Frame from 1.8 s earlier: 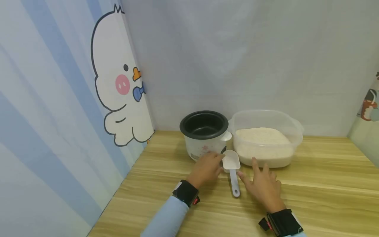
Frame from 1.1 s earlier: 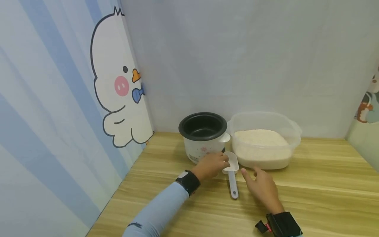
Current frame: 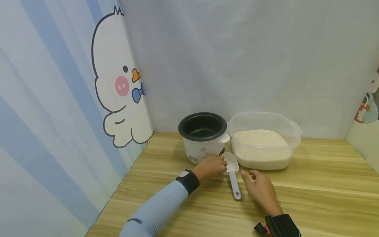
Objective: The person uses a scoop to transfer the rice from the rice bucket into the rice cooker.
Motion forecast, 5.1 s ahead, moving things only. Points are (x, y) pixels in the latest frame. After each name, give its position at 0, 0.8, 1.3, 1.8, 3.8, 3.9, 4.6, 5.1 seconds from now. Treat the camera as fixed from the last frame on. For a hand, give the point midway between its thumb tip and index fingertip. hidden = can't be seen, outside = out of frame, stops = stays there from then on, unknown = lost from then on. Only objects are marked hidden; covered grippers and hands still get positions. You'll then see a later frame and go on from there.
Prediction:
white plastic scoop with blue handle: (231, 167) (228, 166) (230, 173) (229, 175) (227, 174) (227, 174) stops
left hand: (218, 167) (218, 171) (220, 177) (217, 172) (210, 172) (211, 172) (196, 139) (179, 124)
right hand: (240, 169) (239, 167) (237, 170) (236, 172) (237, 173) (237, 173) (231, 170) (229, 172)

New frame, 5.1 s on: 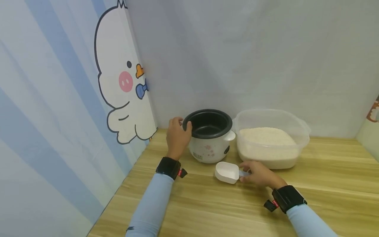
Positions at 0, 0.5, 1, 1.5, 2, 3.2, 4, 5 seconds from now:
white plastic scoop with blue handle: (230, 173) (230, 172) (235, 174) (242, 161) (254, 131) (275, 121) (271, 136) (257, 141)
right hand: (234, 169) (233, 169) (238, 174) (246, 167) (256, 143) (272, 131) (273, 137) (261, 142)

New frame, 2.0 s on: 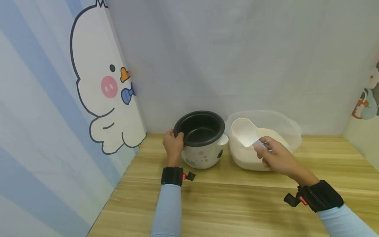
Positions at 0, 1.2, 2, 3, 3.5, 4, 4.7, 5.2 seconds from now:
white plastic scoop with blue handle: (248, 134) (267, 122) (264, 138) (251, 144) (250, 145) (248, 144) (246, 136) (253, 125)
right hand: (250, 147) (266, 132) (266, 139) (255, 144) (253, 147) (250, 147) (249, 137) (250, 129)

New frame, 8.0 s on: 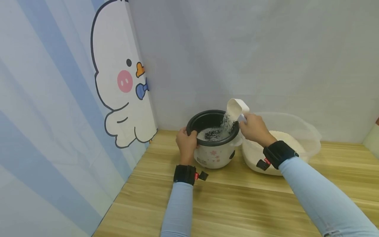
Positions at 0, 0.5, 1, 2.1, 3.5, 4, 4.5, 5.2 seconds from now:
white plastic scoop with blue handle: (238, 111) (236, 110) (229, 113) (270, 117) hidden hidden (272, 148) (269, 148)
right hand: (238, 124) (236, 123) (234, 124) (270, 130) unknown

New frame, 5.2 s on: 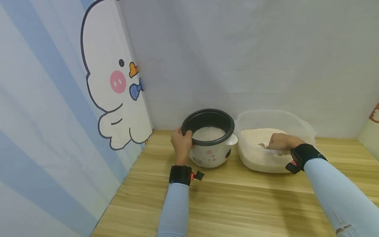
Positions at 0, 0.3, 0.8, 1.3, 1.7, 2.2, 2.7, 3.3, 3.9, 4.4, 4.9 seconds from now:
white plastic scoop with blue handle: (264, 145) (262, 145) (259, 143) (254, 137) (257, 132) (266, 123) (267, 117) (253, 111) (236, 111) (231, 110) (233, 109)
right hand: (263, 149) (262, 149) (255, 145) (257, 139) (259, 134) (264, 128) (263, 123) (250, 119) (236, 121) (230, 122) (230, 120)

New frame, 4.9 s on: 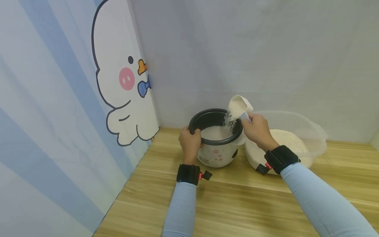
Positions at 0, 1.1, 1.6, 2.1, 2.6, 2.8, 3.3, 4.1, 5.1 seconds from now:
white plastic scoop with blue handle: (241, 109) hidden (231, 113) (233, 112) (261, 107) (271, 108) (283, 119) (291, 133) (275, 142)

